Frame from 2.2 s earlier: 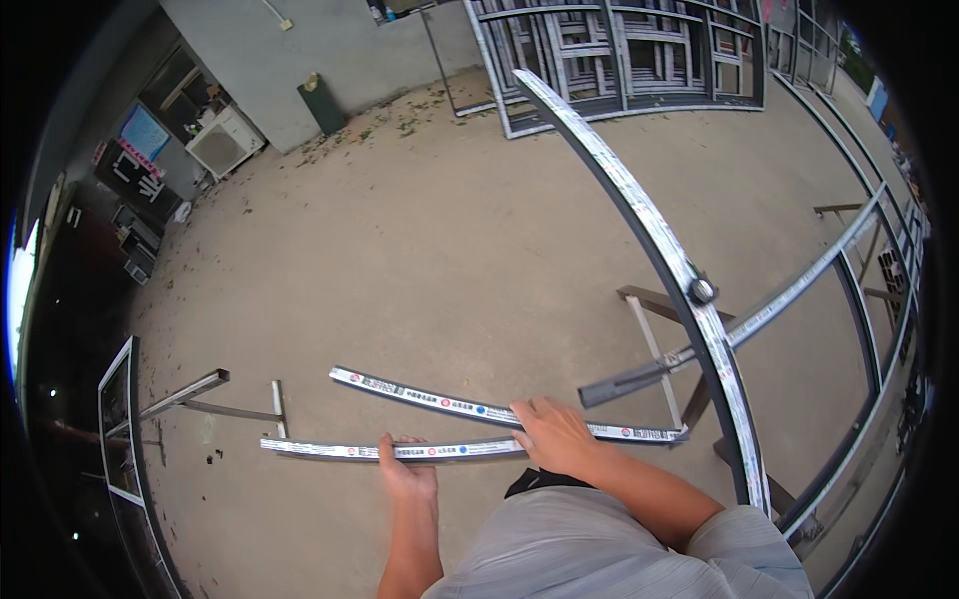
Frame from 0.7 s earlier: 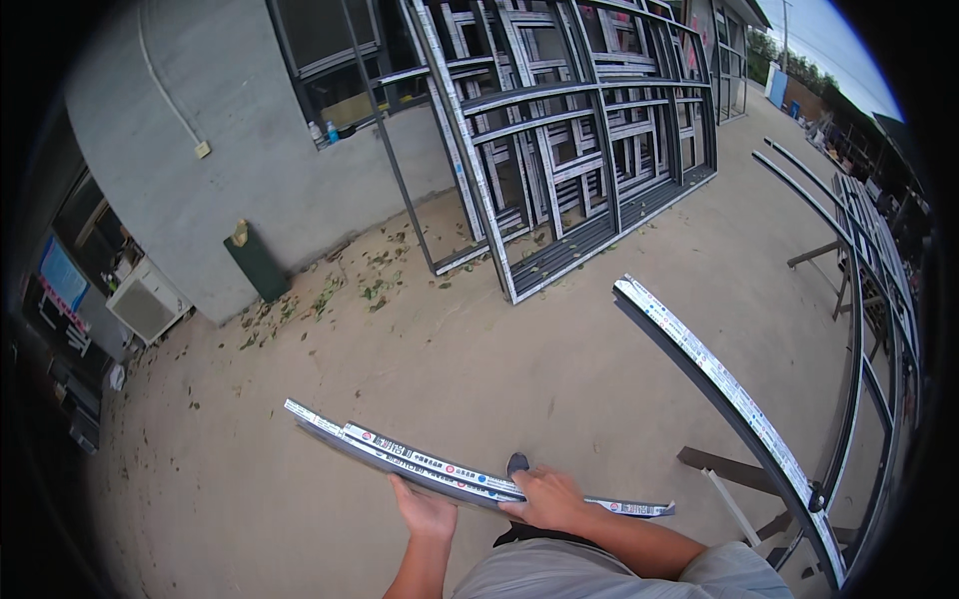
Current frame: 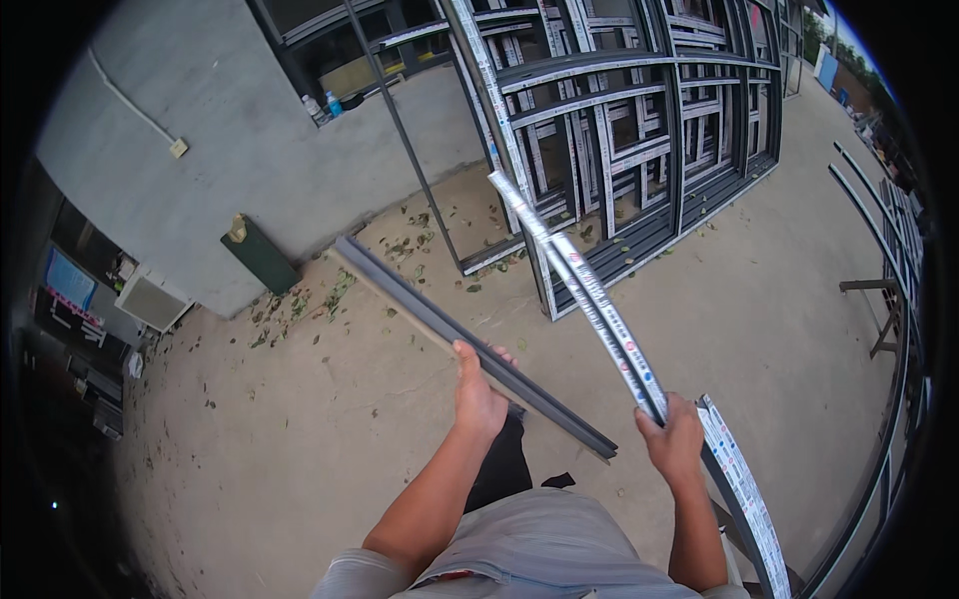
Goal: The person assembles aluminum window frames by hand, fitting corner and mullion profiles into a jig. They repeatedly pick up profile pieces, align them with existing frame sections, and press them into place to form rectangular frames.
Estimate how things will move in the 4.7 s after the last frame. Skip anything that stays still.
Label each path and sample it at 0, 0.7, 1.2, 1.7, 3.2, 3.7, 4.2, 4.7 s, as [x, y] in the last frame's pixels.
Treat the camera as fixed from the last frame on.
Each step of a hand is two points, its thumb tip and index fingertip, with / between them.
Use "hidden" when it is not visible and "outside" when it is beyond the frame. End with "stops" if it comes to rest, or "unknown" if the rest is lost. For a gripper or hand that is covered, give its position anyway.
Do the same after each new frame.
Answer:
dark grey aluminum profile strip: [474, 349] [583, 158] [652, 145] [694, 209] [898, 314] [917, 371] hidden hidden
aluminum profile strip with white printed film: [637, 367] [722, 337] [742, 304] [758, 354] [885, 371] [896, 403] [902, 412] [904, 423]
aluminum profile strip with white printed film: [577, 295] [715, 267] [747, 234] [788, 317] [902, 375] [911, 402] hidden hidden
left hand: [452, 346]/[485, 347] [585, 161]/[596, 175] [649, 157]/[637, 164] [672, 210]/[672, 207] [896, 314]/[891, 313] [914, 374]/[909, 371] unknown
right hand: [639, 418]/[659, 409] [706, 357]/[718, 369] [734, 300]/[741, 314] [755, 338]/[755, 356] [883, 356]/[878, 366] [894, 392]/[892, 402] [898, 415]/[903, 423] [895, 421]/[897, 432]

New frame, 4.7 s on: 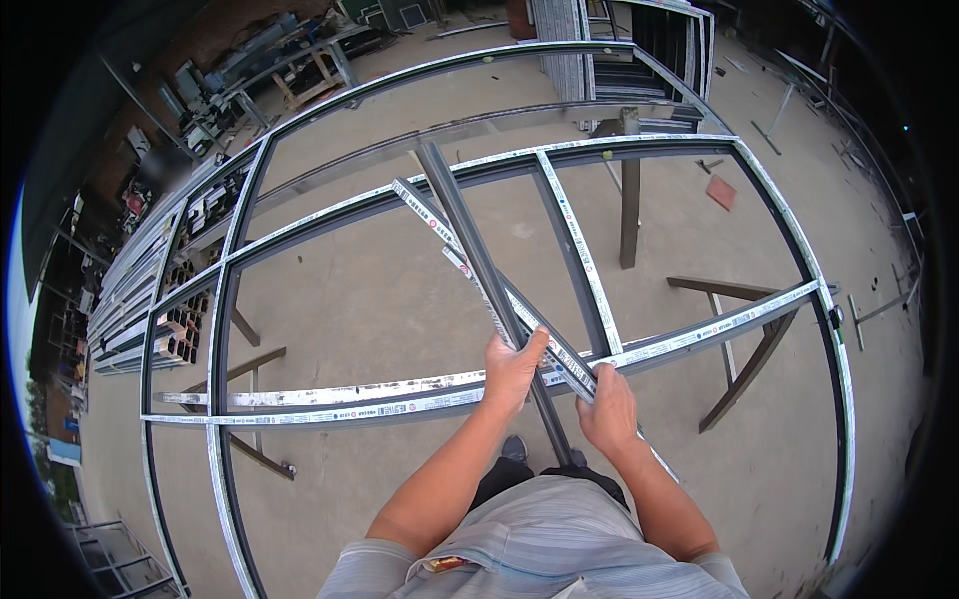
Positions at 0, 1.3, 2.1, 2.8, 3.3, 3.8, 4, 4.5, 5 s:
dark grey aluminum profile strip: [496, 297] [392, 334] [295, 339] [293, 327] [384, 389] [389, 420] [388, 421] [390, 427] [398, 415]
aluminum profile strip with white printed film: [560, 370] [475, 356] [388, 365] [332, 372] [394, 449] [407, 463] [406, 463] [405, 469] [410, 455]
aluminum profile strip with white printed film: [487, 282] [649, 295] [626, 332] [623, 299] [595, 251] [591, 254] [599, 259] [595, 258] [592, 252]
left hand: [544, 329]/[535, 333] [428, 322]/[423, 331] [347, 338]/[346, 350] [327, 359]/[312, 351] [390, 434]/[382, 433] [409, 453]/[400, 452] [408, 455]/[399, 454] [409, 464]/[399, 463] [414, 450]/[405, 451]
right hand: [581, 399]/[596, 374] [647, 320]/[639, 323] [628, 368]/[631, 359] [622, 332]/[628, 318] [603, 280]/[599, 279] [596, 278]/[592, 277] [601, 279]/[599, 282] [596, 277]/[593, 283] [605, 294]/[600, 312]

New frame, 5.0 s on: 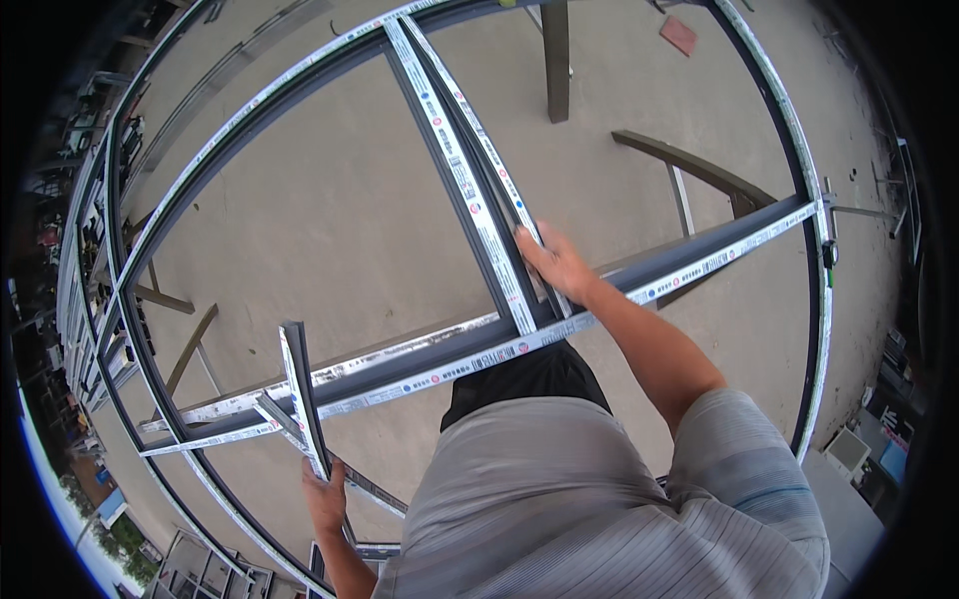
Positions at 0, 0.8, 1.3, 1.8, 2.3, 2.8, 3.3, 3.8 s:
dark grey aluminum profile strip: [310, 427] [325, 421] [330, 420] [330, 434] [339, 440] [322, 427] [301, 418] [283, 438]
aluminum profile strip with white printed film: [336, 464] [349, 463] [354, 467] [361, 475] [367, 473] [350, 466] [336, 466] [323, 486]
aluminum profile strip with white printed film: [494, 162] [490, 156] [496, 154] [495, 148] [494, 163] [488, 164] [490, 161] [432, 200]
left hand: [337, 459]/[330, 461] [349, 456]/[341, 457] [355, 460]/[348, 460] [361, 469]/[354, 468] [370, 469]/[363, 471] [354, 460]/[346, 455] [331, 462]/[324, 462] [315, 480]/[311, 478]
right hand: [517, 230]/[516, 245] [521, 241]/[540, 251] [527, 236]/[544, 251] [533, 232]/[541, 249] [525, 233]/[530, 258] [518, 230]/[521, 257] [525, 222]/[548, 235] [513, 219]/[535, 197]

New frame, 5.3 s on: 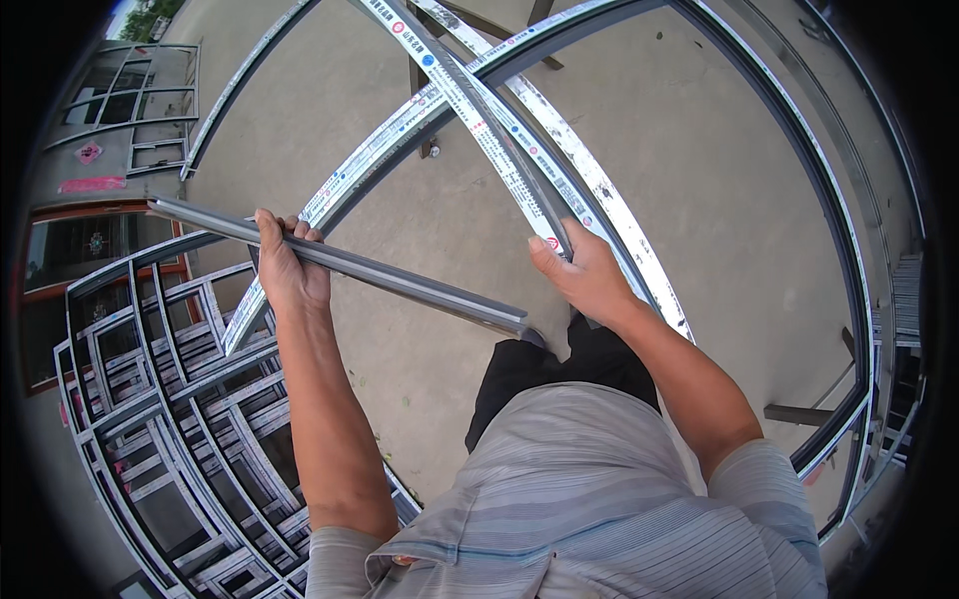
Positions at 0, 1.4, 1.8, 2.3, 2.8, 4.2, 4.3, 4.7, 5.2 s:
dark grey aluminum profile strip: [337, 261] outside [503, 6] outside outside [685, 248] stops
aluminum profile strip with white printed film: [472, 112] [449, 45] [496, 29] outside outside [568, 24] [566, 22] [564, 21] [570, 28]
left hand: [255, 211]/[275, 217] [441, 26]/[435, 17] [490, 16]/[479, 35] outside outside [564, 19]/[560, 40] [561, 19]/[558, 38] [560, 19]/[554, 37] [566, 21]/[559, 42]
right hand: [529, 243]/[554, 260] [556, 121]/[569, 122] [620, 97]/[632, 102] [515, 24]/[552, 20] [532, 27]/[537, 39] [622, 286]/[619, 302] [622, 286]/[619, 302] stops

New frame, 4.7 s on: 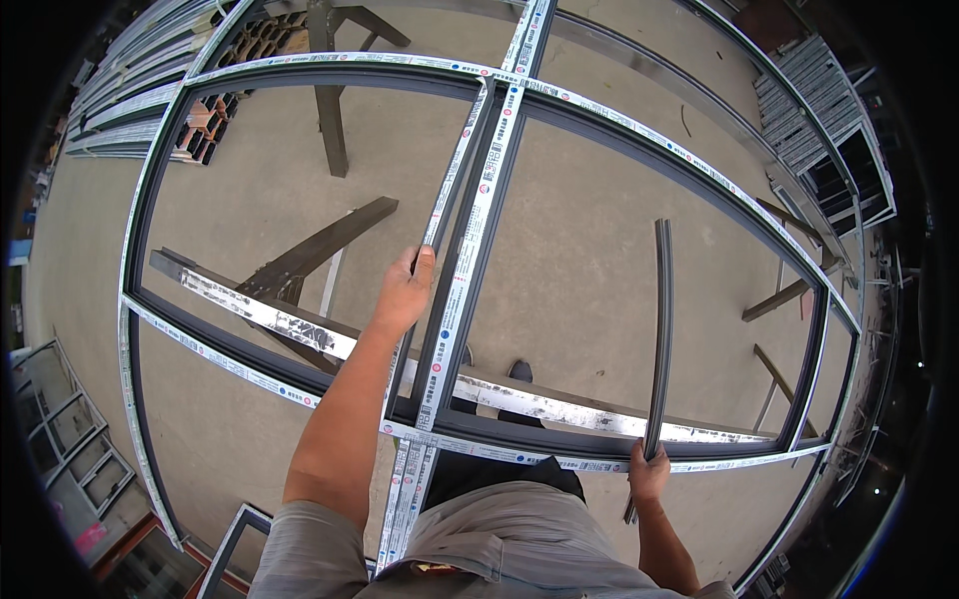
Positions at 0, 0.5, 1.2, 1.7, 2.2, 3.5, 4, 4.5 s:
aluminum profile strip with white printed film: [430, 240] [443, 247] [437, 266] [438, 264] [444, 259] [446, 278] [444, 270] [445, 265]
left hand: [429, 248]/[429, 265] [441, 251]/[439, 267] [436, 268]/[442, 281] [437, 266]/[441, 289] [443, 266]/[441, 290] [431, 300]/[436, 323] [429, 300]/[431, 323] [453, 317]/[431, 324]

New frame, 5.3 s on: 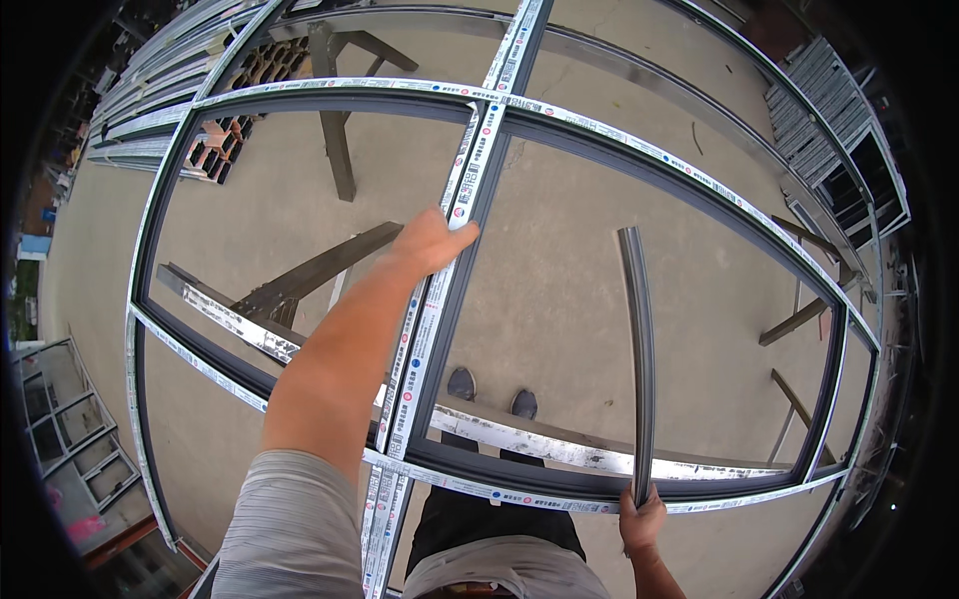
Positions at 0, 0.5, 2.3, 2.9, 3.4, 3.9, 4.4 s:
dark grey aluminum profile strip: [644, 389] [635, 386] [655, 381] [652, 380] [653, 378] [653, 374] [664, 373]
aluminum profile strip with white printed film: [430, 255] [429, 254] [413, 272] [415, 275] [418, 286] [419, 288] [424, 293]
left hand: [473, 228]/[440, 225] [470, 226]/[429, 225] [411, 249]/[416, 280] [413, 255]/[419, 298] [437, 383]/[385, 366] [433, 379]/[390, 366] [435, 393]/[400, 393]

